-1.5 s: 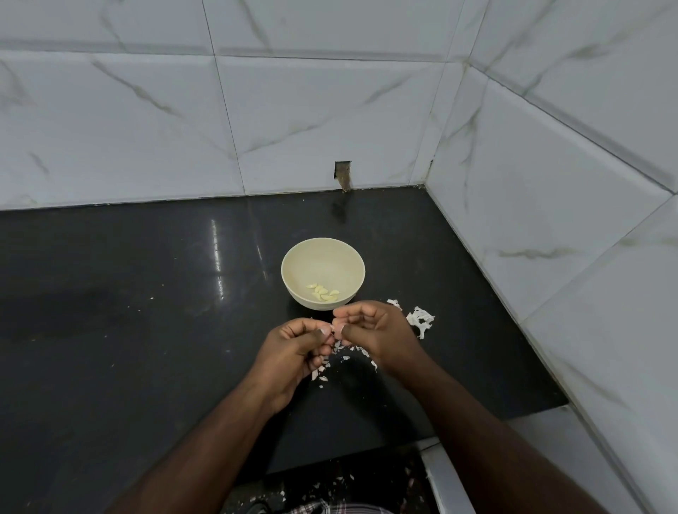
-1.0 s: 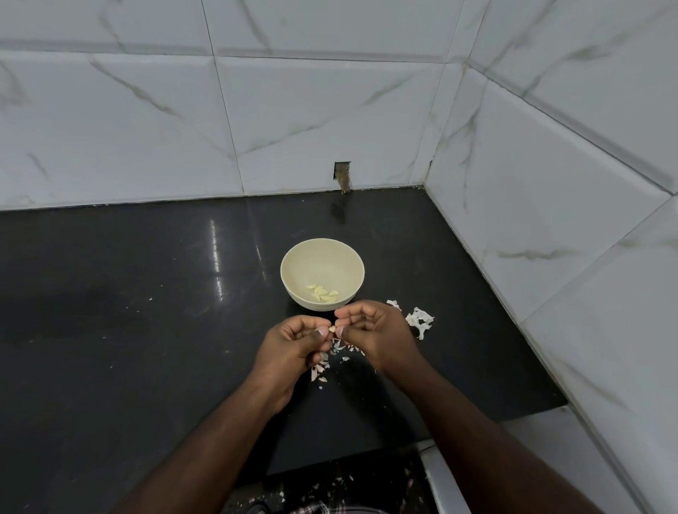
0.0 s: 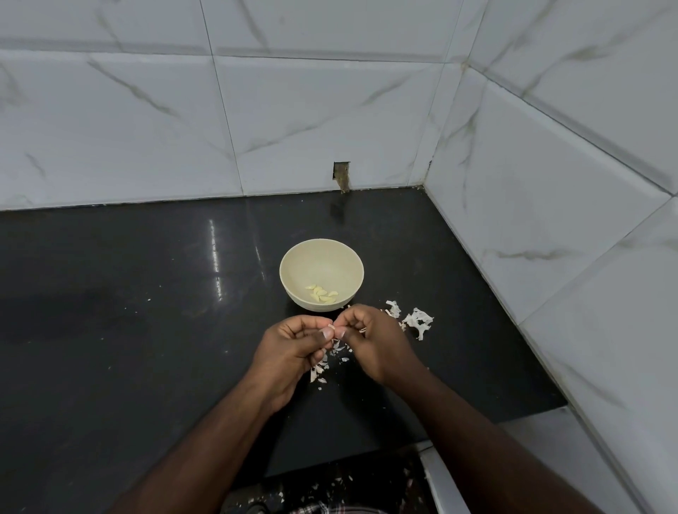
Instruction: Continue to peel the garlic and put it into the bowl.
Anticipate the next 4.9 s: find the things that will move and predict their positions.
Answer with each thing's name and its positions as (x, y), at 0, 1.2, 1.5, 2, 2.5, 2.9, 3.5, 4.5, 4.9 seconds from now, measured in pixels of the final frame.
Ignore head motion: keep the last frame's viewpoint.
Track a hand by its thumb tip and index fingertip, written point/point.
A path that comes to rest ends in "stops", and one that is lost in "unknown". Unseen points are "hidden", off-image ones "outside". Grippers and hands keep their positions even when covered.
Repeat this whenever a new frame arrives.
right hand: (335, 328)/(334, 331) (336, 328)/(331, 332) (336, 327)/(330, 331) (339, 330)/(332, 331) (339, 333)/(334, 334) (337, 334)/(338, 336) (357, 318)/(346, 311) (337, 332)/(332, 332) (357, 327)/(347, 321)

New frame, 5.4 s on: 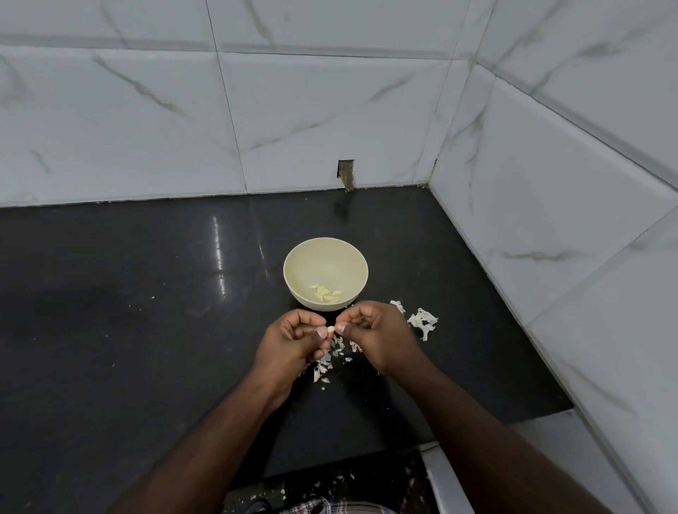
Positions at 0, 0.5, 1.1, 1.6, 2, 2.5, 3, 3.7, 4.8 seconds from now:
small garlic clove: (332, 330) (338, 294) hidden hidden hidden hidden hidden hidden hidden
small garlic clove: hidden hidden hidden hidden (321, 343) (324, 328) (332, 327) stops
left hand: (325, 334)/(325, 328) (297, 332)/(305, 323) (301, 357)/(300, 353) (302, 358)/(303, 356) (298, 358)/(304, 353) (323, 334)/(324, 329) (329, 333)/(332, 331) (334, 325)/(335, 326) (332, 331)/(334, 322)
right hand: (336, 326)/(335, 323) (342, 297)/(337, 288) (316, 347)/(309, 347) (318, 355)/(317, 352) (323, 348)/(327, 345) (328, 333)/(328, 327) (336, 330)/(333, 332) (342, 323)/(341, 320) (337, 328)/(333, 327)

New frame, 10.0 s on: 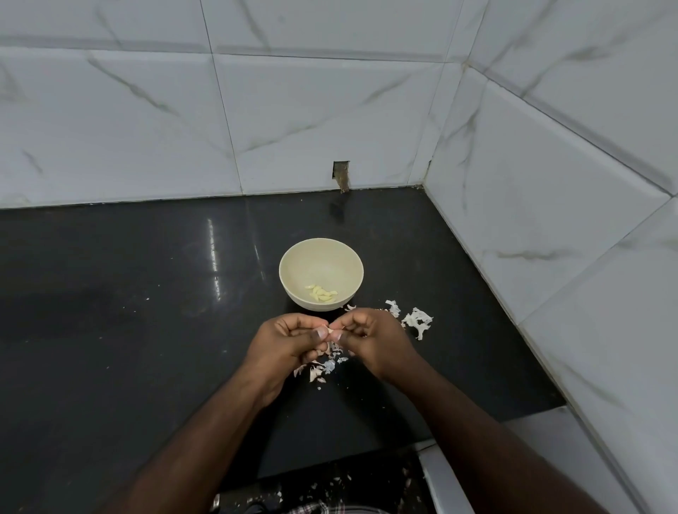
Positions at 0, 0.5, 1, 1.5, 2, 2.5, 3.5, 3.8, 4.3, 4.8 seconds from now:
small garlic clove: (328, 332) (329, 330) (327, 327) (328, 330) (330, 332) (329, 333) (331, 329) (331, 328) (335, 331) (352, 328)
right hand: (330, 335)/(329, 331) (337, 339)/(335, 338) (331, 335)/(325, 334) (337, 338)/(333, 333) (344, 334)/(336, 335) (335, 332)/(331, 319) (338, 332)/(332, 316) (337, 327)/(335, 313) (337, 328)/(334, 318) (356, 335)/(347, 323)

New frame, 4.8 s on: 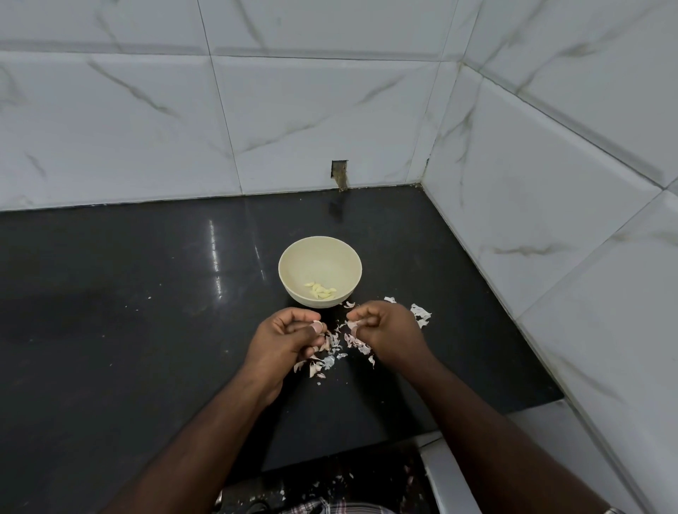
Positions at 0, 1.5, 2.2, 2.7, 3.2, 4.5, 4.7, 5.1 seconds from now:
small garlic clove: hidden (310, 343) (314, 327) (321, 322) (322, 322) stops
left hand: (320, 327)/(318, 320) (290, 352)/(295, 353) (310, 332)/(309, 321) (319, 330)/(314, 315) (319, 329)/(321, 321) (325, 329)/(329, 324) stops
right hand: (354, 331)/(345, 319) (310, 343)/(306, 339) (316, 336)/(310, 332) (325, 327)/(319, 318) (328, 325)/(326, 322) (330, 328)/(333, 331) (334, 330)/(332, 332) (333, 325)/(326, 314)

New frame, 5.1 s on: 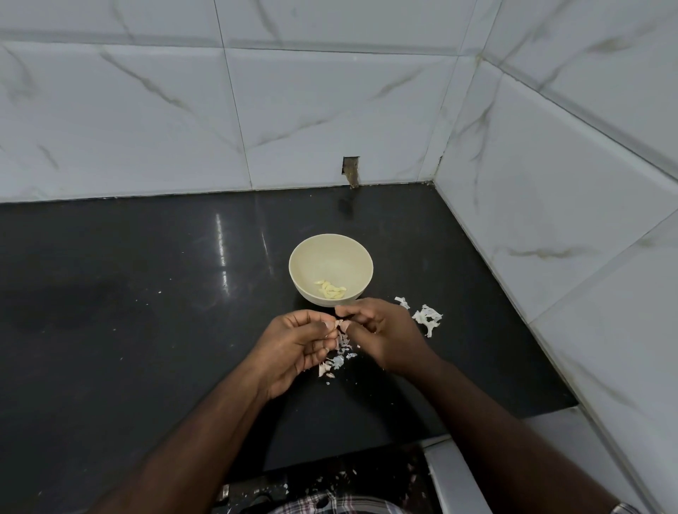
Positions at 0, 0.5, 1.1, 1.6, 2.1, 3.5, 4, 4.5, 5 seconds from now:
right hand: (345, 325)/(338, 313) (346, 324)/(340, 315) (344, 322)/(336, 313) (332, 331)/(331, 324) (339, 333)/(331, 325) (344, 327)/(345, 321) (355, 316)/(348, 323) (339, 332)/(335, 333) (339, 332)/(334, 332)

